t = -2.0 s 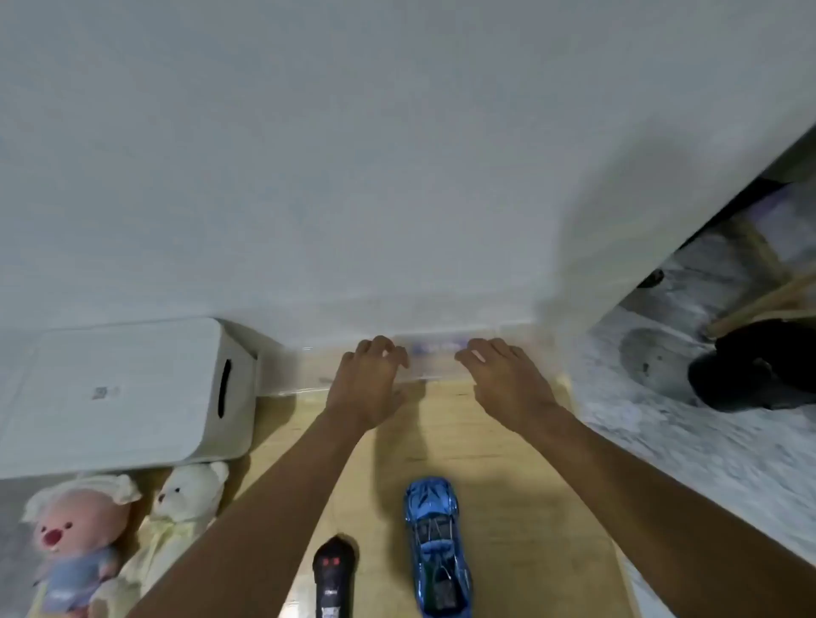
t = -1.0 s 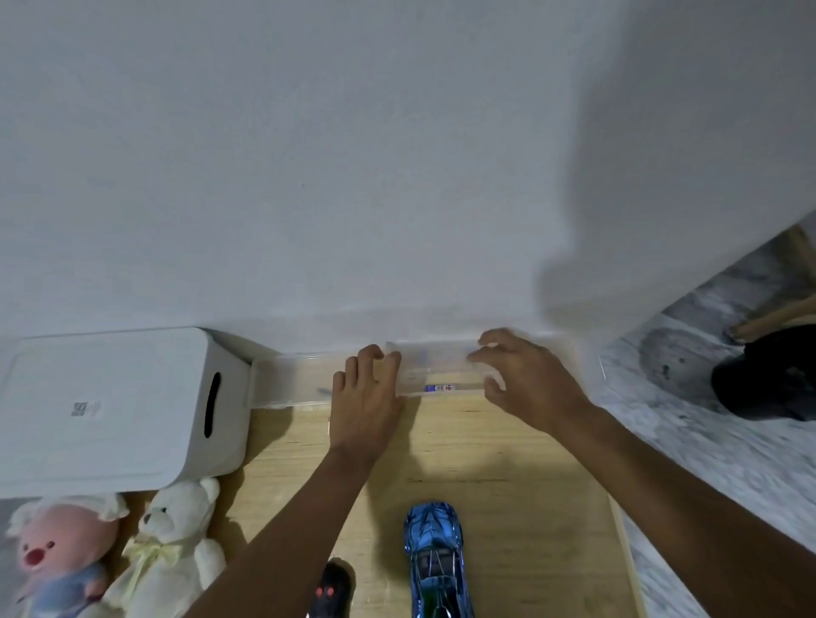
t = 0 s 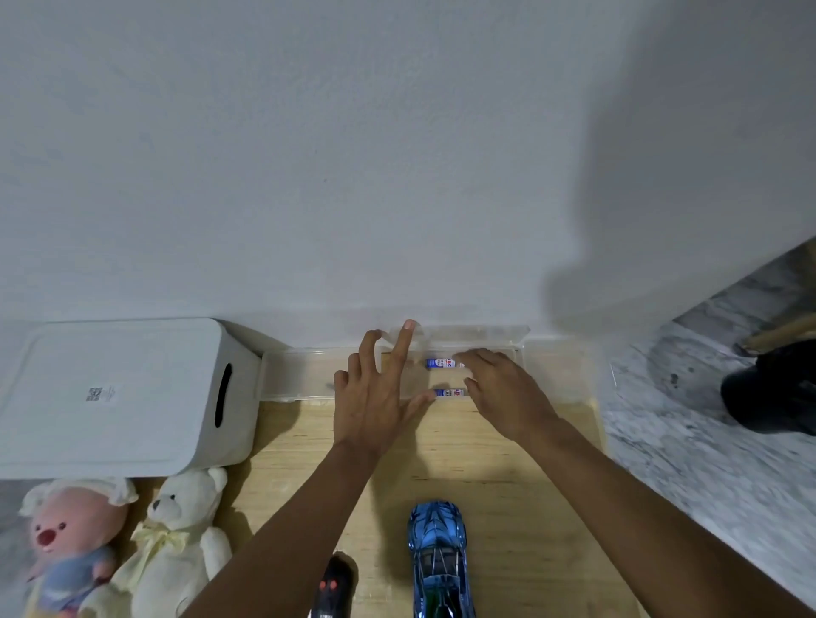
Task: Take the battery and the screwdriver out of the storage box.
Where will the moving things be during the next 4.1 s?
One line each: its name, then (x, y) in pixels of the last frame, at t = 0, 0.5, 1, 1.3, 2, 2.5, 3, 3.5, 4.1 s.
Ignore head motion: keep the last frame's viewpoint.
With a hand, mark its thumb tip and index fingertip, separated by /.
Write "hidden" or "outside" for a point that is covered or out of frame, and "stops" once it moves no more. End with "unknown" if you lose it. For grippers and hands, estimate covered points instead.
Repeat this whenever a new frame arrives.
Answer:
blue AA battery: (441, 363) (441, 363) (441, 363) (441, 363) (445, 372) (476, 396) (477, 434) (463, 428) (461, 425)
blue AA battery: (468, 367) (462, 370) (451, 378) (450, 372) hidden hidden hidden hidden hidden
blue AA battery: (450, 392) (450, 392) (444, 388) hidden hidden hidden hidden hidden (455, 468)
left hand: (437, 385)/(401, 320) (437, 387)/(398, 321) (435, 384)/(398, 321) (435, 385)/(398, 321) (436, 385)/(398, 321) (430, 390)/(397, 327) (422, 427)/(398, 368) (417, 422)/(404, 372) (410, 415)/(405, 373)
right hand: (475, 381)/(458, 358) (461, 383)/(459, 376) (449, 387)/(447, 379) (450, 380)/(451, 362) (446, 370)/(448, 361) (466, 397)/(482, 390) (472, 438)/(486, 423) (460, 430)/(468, 418) (468, 434)/(458, 411)

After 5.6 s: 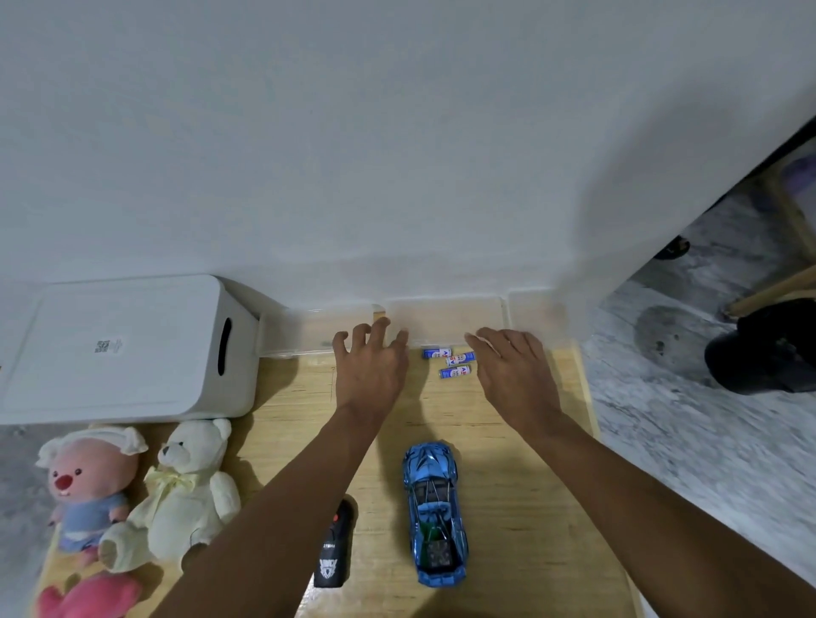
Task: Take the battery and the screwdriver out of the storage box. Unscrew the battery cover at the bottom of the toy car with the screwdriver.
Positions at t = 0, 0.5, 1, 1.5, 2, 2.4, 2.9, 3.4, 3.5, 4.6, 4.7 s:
small black screwdriver: hidden hidden hidden hidden (295, 321) (295, 321) (295, 321) (311, 319) (313, 326) (436, 421) (442, 430)
left hand: (396, 358)/(394, 341) (294, 361)/(293, 322) (272, 351)/(289, 328) (274, 348)/(289, 326) (314, 351)/(295, 330) (318, 344)/(292, 307) (324, 347)/(279, 287) (322, 345)/(280, 288) (324, 347)/(280, 289) (350, 433)/(348, 388) (377, 472)/(381, 432)
right hand: (489, 360)/(476, 337) (393, 340)/(377, 320) (377, 366)/(352, 345) (371, 375)/(354, 356) (341, 330)/(337, 312) (339, 325)/(334, 309) (349, 299)/(343, 282) (355, 329)/(347, 328) (352, 327)/(346, 328) (439, 395)/(424, 400) (449, 454)/(451, 452)

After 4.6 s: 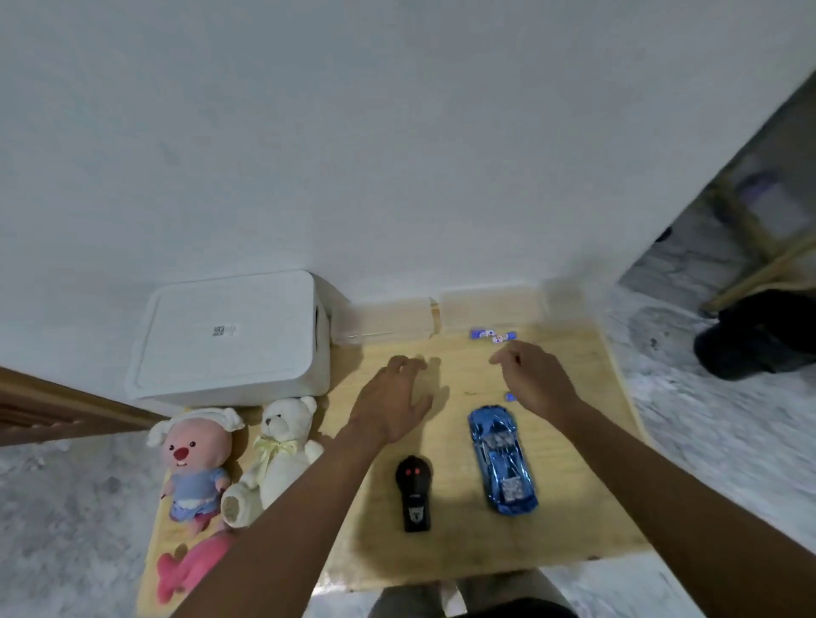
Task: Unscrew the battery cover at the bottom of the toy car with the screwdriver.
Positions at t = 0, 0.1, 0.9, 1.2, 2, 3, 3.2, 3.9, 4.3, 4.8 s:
blue toy car: (502, 459) (502, 459) (500, 429) (496, 388) (499, 392) (474, 405) (471, 408) (476, 409) (482, 415) (489, 420)
small black screwdriver: (518, 362) (523, 368) (572, 418) (600, 387) (596, 401) (538, 364) (530, 377) (538, 389) (528, 404) (543, 417)
black battery cover: hidden hidden hidden hidden (507, 399) (477, 411) (474, 411) (477, 412) (485, 417) (493, 420)
left hand: (429, 395)/(421, 361) (456, 425)/(451, 396) (508, 424)/(497, 384) (483, 382)/(490, 344) (478, 384)/(474, 341) (497, 442)/(458, 387) (494, 442)/(455, 388) (500, 440)/(461, 387) (505, 442)/(468, 392) (514, 448)/(475, 399)
right hand: (505, 354)/(489, 363) (517, 403)/(517, 403) (519, 412)/(511, 394) (531, 384)/(522, 358) (517, 380)/(511, 339) (516, 348)/(502, 342) (498, 352)/(488, 345) (504, 363)/(507, 355) (506, 374)/(499, 363) (511, 376)/(506, 370)

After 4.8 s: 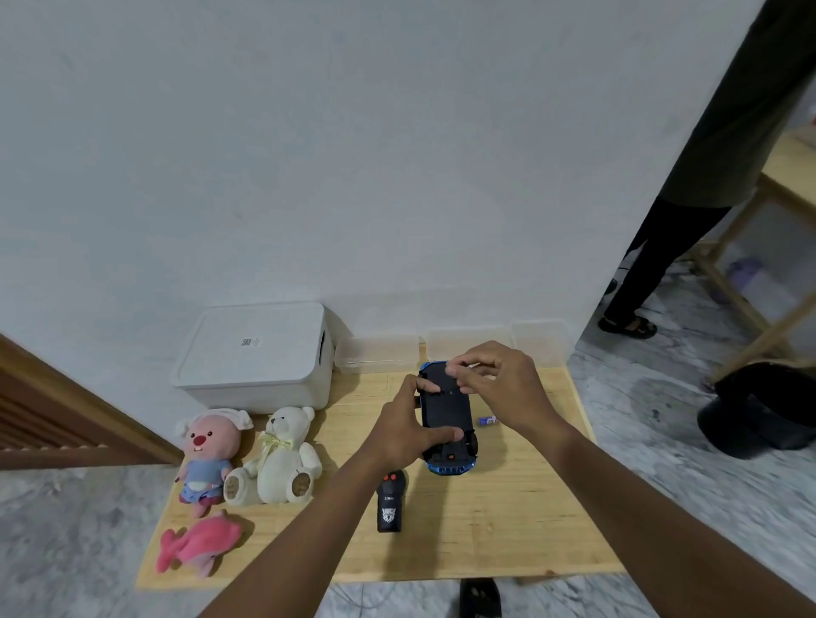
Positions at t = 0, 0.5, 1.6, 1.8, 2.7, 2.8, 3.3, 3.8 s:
blue toy car: (447, 417) (448, 416) (455, 413) (456, 414) (456, 419) (455, 420) (448, 423) (440, 436)
small black screwdriver: (459, 375) (458, 365) (464, 367) (465, 363) (464, 376) (463, 372) (492, 388) (486, 468)
black battery cover: (446, 410) (448, 410) (454, 405) (455, 406) (456, 411) (454, 412) (448, 417) (440, 430)
left hand: (461, 433)/(434, 394) (462, 432)/(436, 393) (468, 429)/(442, 390) (470, 431)/(442, 391) (470, 436)/(442, 396) (469, 436)/(441, 396) (460, 440)/(437, 400) (448, 461)/(429, 417)
right hand: (455, 367)/(451, 363) (458, 358)/(455, 351) (456, 361)/(462, 355) (462, 360)/(461, 352) (457, 370)/(463, 366) (460, 370)/(460, 359) (486, 380)/(488, 369) (482, 456)/(476, 450)

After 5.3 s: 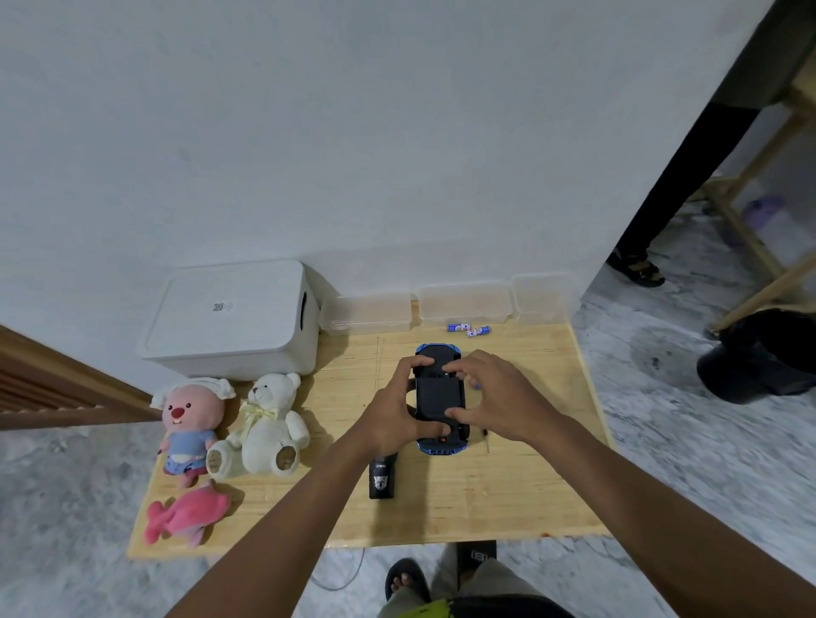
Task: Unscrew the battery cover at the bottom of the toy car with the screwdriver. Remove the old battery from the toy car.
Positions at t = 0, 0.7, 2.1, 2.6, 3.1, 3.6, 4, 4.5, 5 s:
blue toy car: (441, 399) (444, 406) (465, 416) (472, 397) (460, 387) (464, 391) (468, 382) (462, 378) (457, 381)
black battery cover: (440, 396) (441, 401) (533, 433) stops
blue AA battery: hidden hidden (463, 403) (475, 387) (466, 378) (473, 370) hidden hidden hidden
blue AA battery: hidden hidden (464, 415) (482, 397) (477, 386) (464, 392) (467, 384) (472, 381) (460, 379)
blue AA battery: hidden hidden (466, 425) (471, 411) (470, 406) (470, 401) (472, 393) (468, 390) (465, 386)
left hand: (447, 431)/(433, 365) (448, 437)/(435, 370) (471, 450)/(454, 376) (493, 436)/(462, 365) (489, 425)/(453, 357) (483, 428)/(448, 358) (482, 418)/(452, 347) (484, 422)/(451, 346) (472, 413)/(440, 344)
right hand: (445, 410)/(443, 365) (444, 414)/(436, 371) (527, 405)/(532, 391) (472, 391)/(489, 390) (456, 381)/(471, 374) (460, 368)/(476, 359) (481, 362)/(486, 367) (461, 382)/(479, 373) (451, 380)/(450, 375)

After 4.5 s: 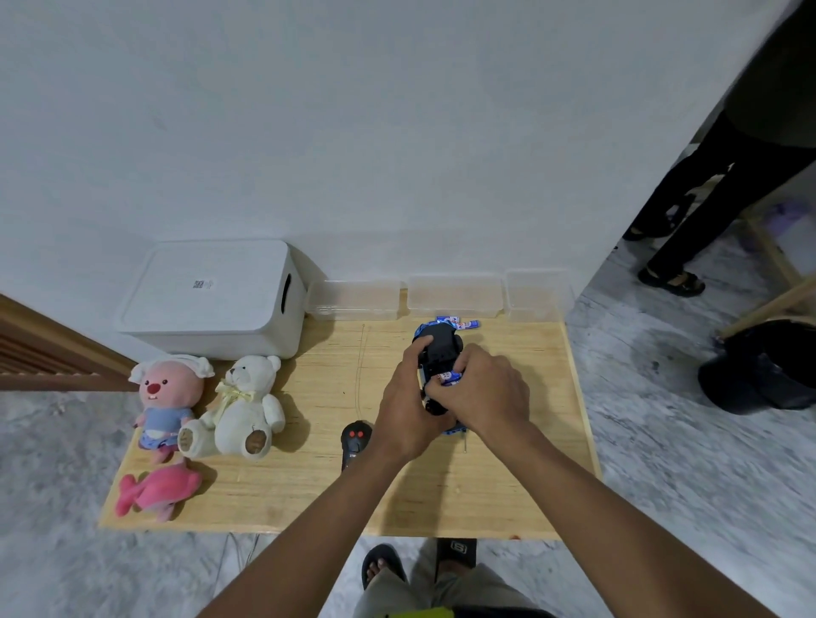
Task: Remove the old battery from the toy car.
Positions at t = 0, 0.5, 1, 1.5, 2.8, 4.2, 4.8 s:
blue toy car: (440, 373) (435, 376) (437, 370) (420, 363) (382, 367) (418, 413) (424, 418)
blue AA battery: (449, 377) (437, 375) (453, 354) hidden (436, 364) (456, 413) (456, 413)
blue AA battery: (445, 386) (442, 383) (439, 379) (423, 373) (388, 378) (453, 423) hidden
left hand: (459, 420)/(431, 340) (448, 410)/(420, 337) (443, 405)/(420, 332) (430, 403)/(403, 327) (401, 406)/(367, 331) (416, 447)/(414, 373) (418, 453)/(415, 379)
right hand: (438, 378)/(458, 370) (427, 375)/(427, 369) (450, 326)/(443, 326) (441, 350)/(441, 359) (399, 368)/(412, 361) (418, 427)/(428, 371) (448, 402)/(446, 391)

